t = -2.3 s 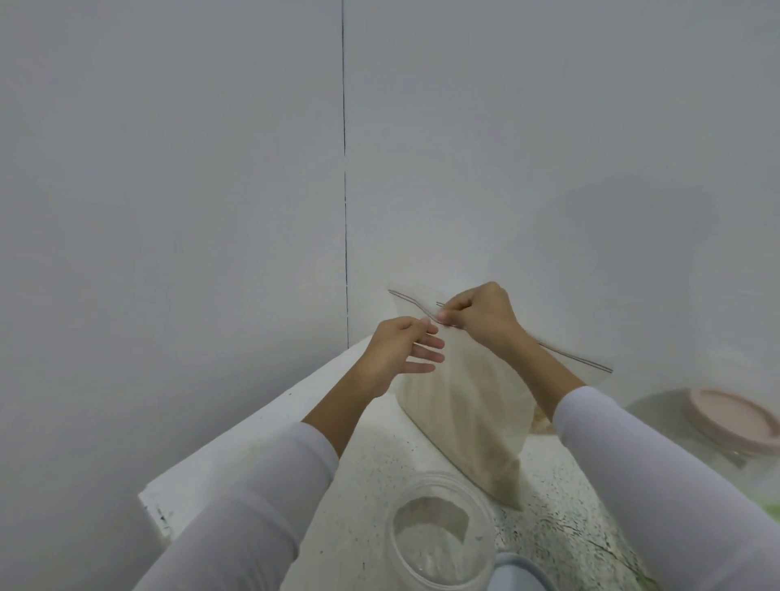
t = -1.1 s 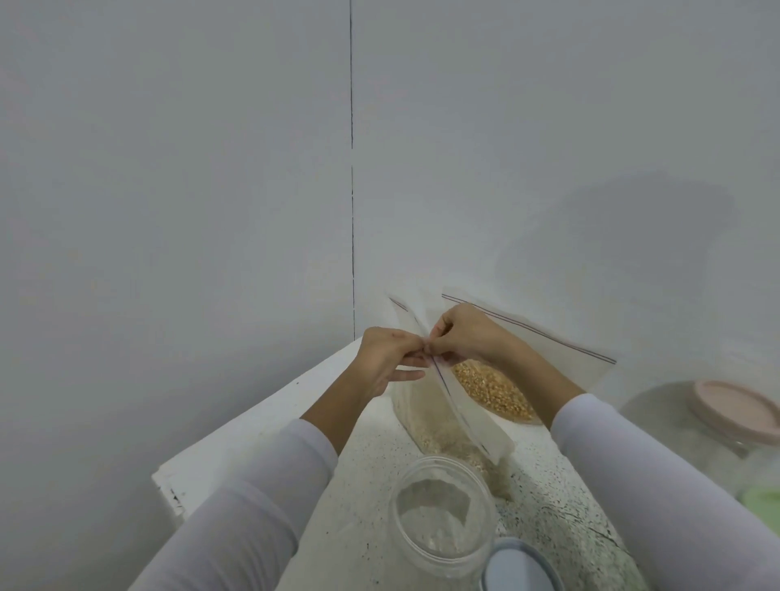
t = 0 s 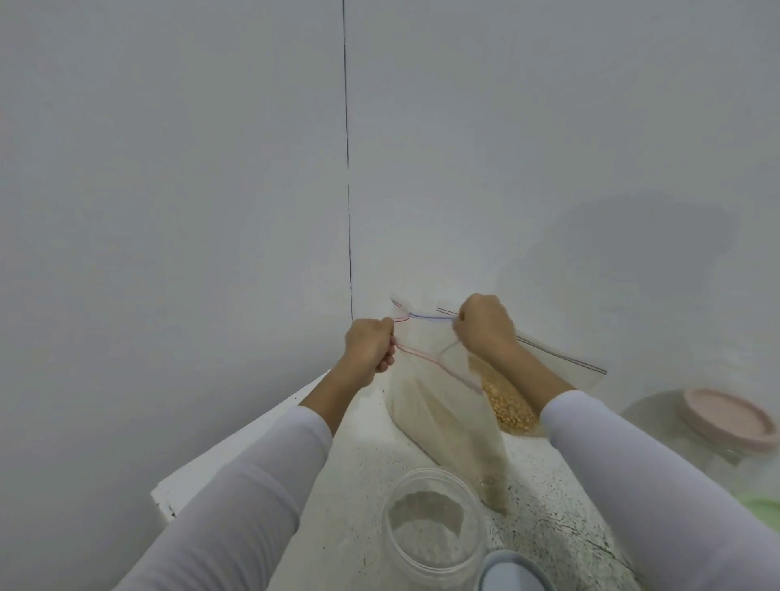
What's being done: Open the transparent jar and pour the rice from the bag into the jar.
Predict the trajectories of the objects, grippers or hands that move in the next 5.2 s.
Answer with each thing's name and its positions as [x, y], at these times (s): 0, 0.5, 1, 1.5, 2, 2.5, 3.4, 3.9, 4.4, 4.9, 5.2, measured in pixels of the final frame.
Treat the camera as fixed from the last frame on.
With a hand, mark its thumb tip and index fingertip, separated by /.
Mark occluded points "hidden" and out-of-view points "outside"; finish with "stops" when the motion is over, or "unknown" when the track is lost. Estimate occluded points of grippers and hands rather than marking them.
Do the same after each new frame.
clear zip bag of rice: [441, 400] [418, 390] [416, 391] [416, 392] [411, 374] [407, 393] [400, 366] [363, 320] [340, 300] [317, 311] [307, 304]
left hand: [385, 333]/[393, 342] [329, 341]/[328, 356] [378, 335]/[368, 308] [378, 323]/[388, 325] [316, 301]/[321, 308] [321, 317]/[327, 323] [304, 366]/[295, 372] [283, 336]/[312, 331] [242, 308]/[274, 296] [236, 283]/[230, 285] [214, 264]/[216, 264]
right hand: [469, 322]/[468, 327] [495, 323]/[505, 330] [462, 298]/[465, 304] [450, 385]/[443, 395] [502, 314]/[492, 317] [407, 367]/[418, 342] [382, 299]/[390, 304] [337, 230]/[348, 236] [334, 214]/[342, 218] [344, 226]/[345, 233] [355, 222]/[351, 227]

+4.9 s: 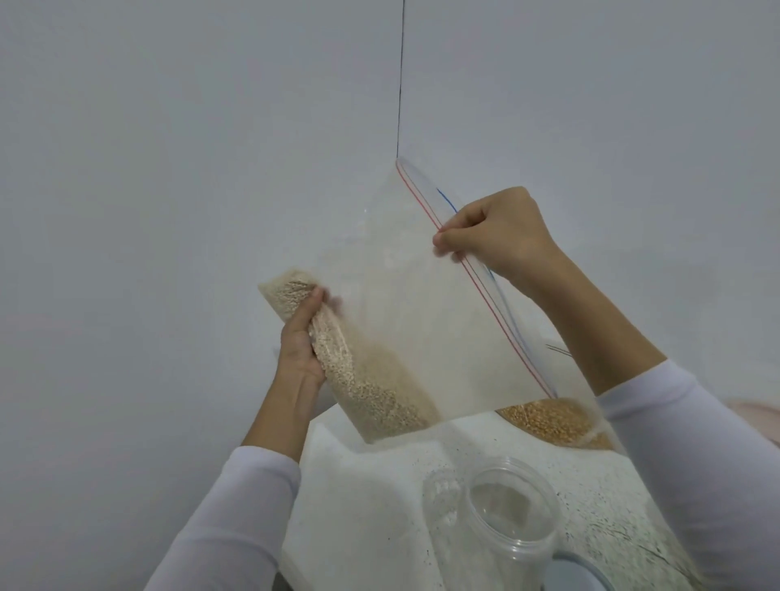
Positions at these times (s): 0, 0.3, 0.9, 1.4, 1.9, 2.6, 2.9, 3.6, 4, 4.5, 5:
clear zip bag of rice: [405, 314] [400, 308] [411, 336] [397, 364] [401, 355] [405, 365] [408, 367] [416, 358] [421, 347] [422, 355] [418, 356]
left hand: [325, 290]/[325, 291] [314, 272]/[315, 272] [304, 264]/[300, 261] [288, 273]/[282, 277] [302, 250]/[297, 256] [325, 252]/[323, 253] [305, 234]/[321, 252] [327, 214]/[333, 224] [335, 202]/[334, 207] [340, 200]/[336, 205] [340, 199]/[330, 205]
right hand: [439, 242]/[441, 247] [455, 238]/[454, 242] [499, 265]/[505, 270] [502, 306]/[498, 313] [513, 312]/[509, 319] [526, 332]/[522, 335] [533, 326]/[530, 334] [540, 327]/[547, 326] [543, 325]/[548, 323] [550, 319]/[551, 326] [546, 324]/[546, 330]

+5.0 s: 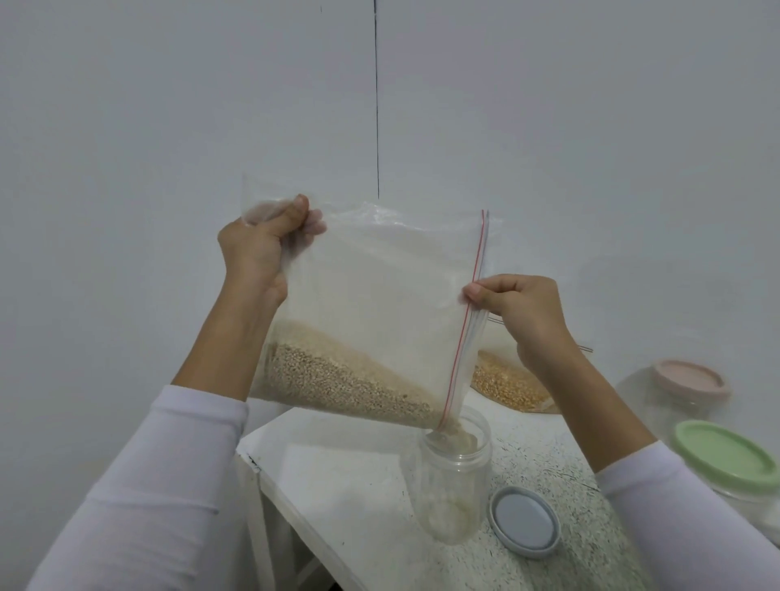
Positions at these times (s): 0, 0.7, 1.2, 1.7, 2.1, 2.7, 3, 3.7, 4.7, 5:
clear zip bag of rice: [369, 313] [362, 310] [358, 308] [356, 307] [353, 310] [355, 319] [358, 318] [357, 318] [355, 311] [355, 309]
left hand: [308, 203]/[301, 207] [300, 209]/[295, 213] [295, 206]/[290, 212] [293, 203]/[287, 211] [287, 205]/[278, 213] [288, 213]/[284, 225] [289, 209]/[284, 217] [290, 216]/[281, 224] [287, 211]/[282, 220] [288, 204]/[282, 212]
right hand: [464, 288]/[463, 291] [459, 280]/[458, 284] [455, 277]/[455, 283] [454, 276]/[453, 281] [452, 276]/[451, 281] [456, 284]/[454, 286] [460, 284]/[458, 286] [456, 285]/[455, 288] stops

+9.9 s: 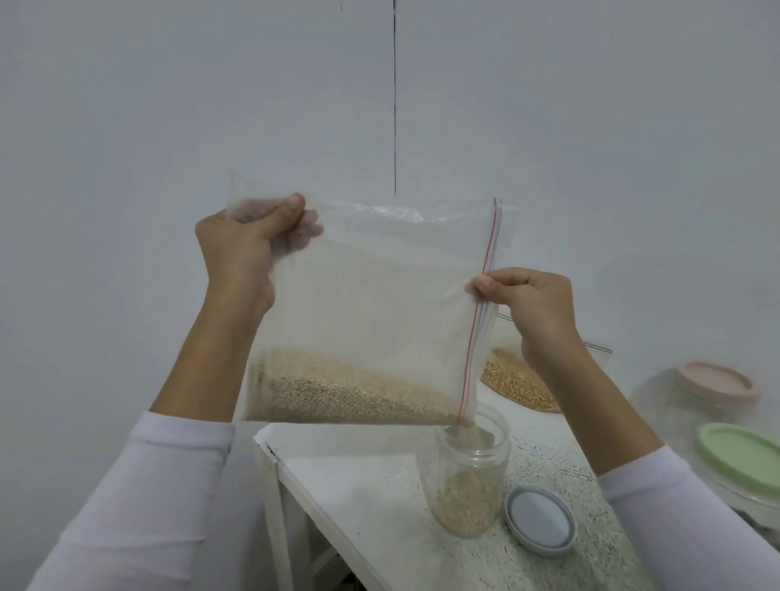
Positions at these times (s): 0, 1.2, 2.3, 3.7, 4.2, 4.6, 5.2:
left hand: [303, 201]/[303, 207] [295, 182]/[294, 187] [316, 189]/[313, 196] [327, 191]/[333, 200] [316, 195]/[316, 200] [313, 201]/[310, 208] [311, 195]/[309, 202]

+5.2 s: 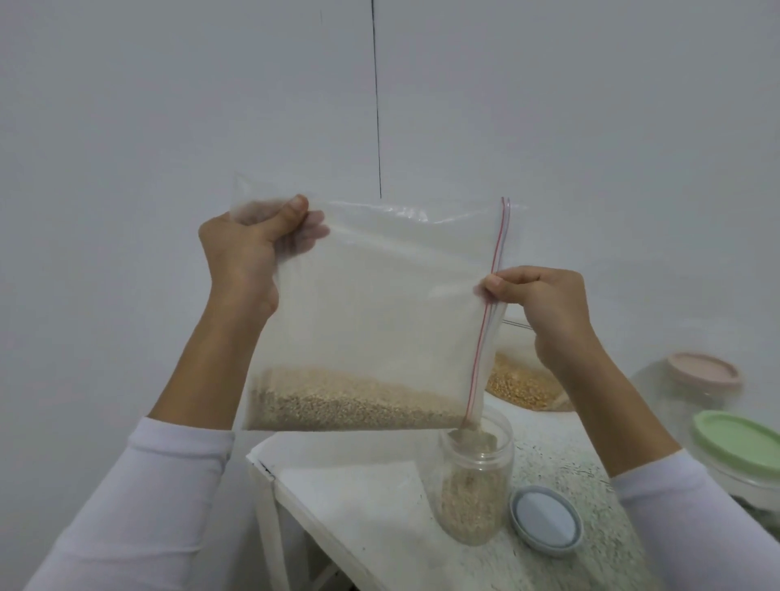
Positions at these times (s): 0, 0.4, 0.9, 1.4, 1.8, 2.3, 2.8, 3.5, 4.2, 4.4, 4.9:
clear zip bag of rice: [377, 313] [376, 318] [376, 323] [384, 323] [383, 324] [381, 329] [381, 331] [387, 330] [393, 332] [395, 333] [374, 325]
left hand: [307, 200]/[306, 208] [307, 206]/[307, 212] [308, 207]/[306, 215] [316, 207]/[314, 212] [305, 211]/[304, 219] [307, 209]/[304, 214] [308, 216]/[307, 221] [318, 218]/[317, 223] [328, 220]/[326, 226] [332, 223]/[331, 228] [310, 207]/[307, 212]
right hand: [483, 279]/[483, 281] [477, 280]/[476, 283] [476, 284]/[474, 288] [482, 286]/[483, 290] [480, 285]/[476, 287] [481, 288]/[478, 291] [477, 291]/[475, 293] [485, 294]/[486, 297] [492, 296]/[492, 301] [494, 298]/[493, 302] [476, 290]/[475, 295]

